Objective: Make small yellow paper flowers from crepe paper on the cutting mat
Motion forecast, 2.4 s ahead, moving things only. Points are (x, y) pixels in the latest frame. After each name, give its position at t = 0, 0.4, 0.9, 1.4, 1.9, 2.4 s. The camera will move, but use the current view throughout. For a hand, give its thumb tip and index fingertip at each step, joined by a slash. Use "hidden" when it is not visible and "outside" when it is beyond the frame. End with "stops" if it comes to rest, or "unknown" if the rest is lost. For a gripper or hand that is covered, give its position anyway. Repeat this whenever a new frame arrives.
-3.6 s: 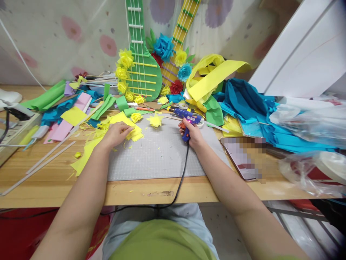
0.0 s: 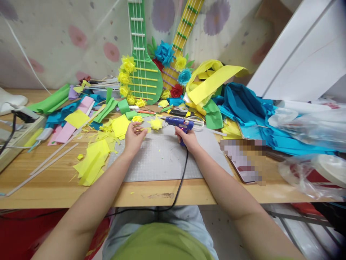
blue hot glue gun: (182, 123) (188, 119) (190, 118) stops
small yellow paper petal: (149, 130) (149, 116) (158, 110) hidden hidden hidden
left hand: (148, 130)/(140, 124) (148, 116)/(143, 113) (158, 110)/(154, 104) (159, 121)/(160, 108) (159, 123)/(162, 110) (166, 131)/(163, 112)
right hand: (175, 127)/(176, 134) (186, 119)/(182, 125) stops

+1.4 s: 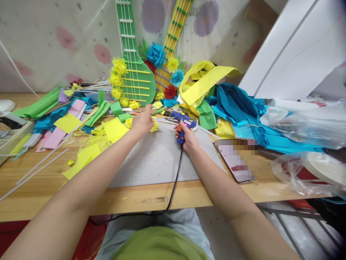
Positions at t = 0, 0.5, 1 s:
left hand: (152, 123)/(153, 110) (153, 125)/(155, 112) (160, 133)/(157, 114)

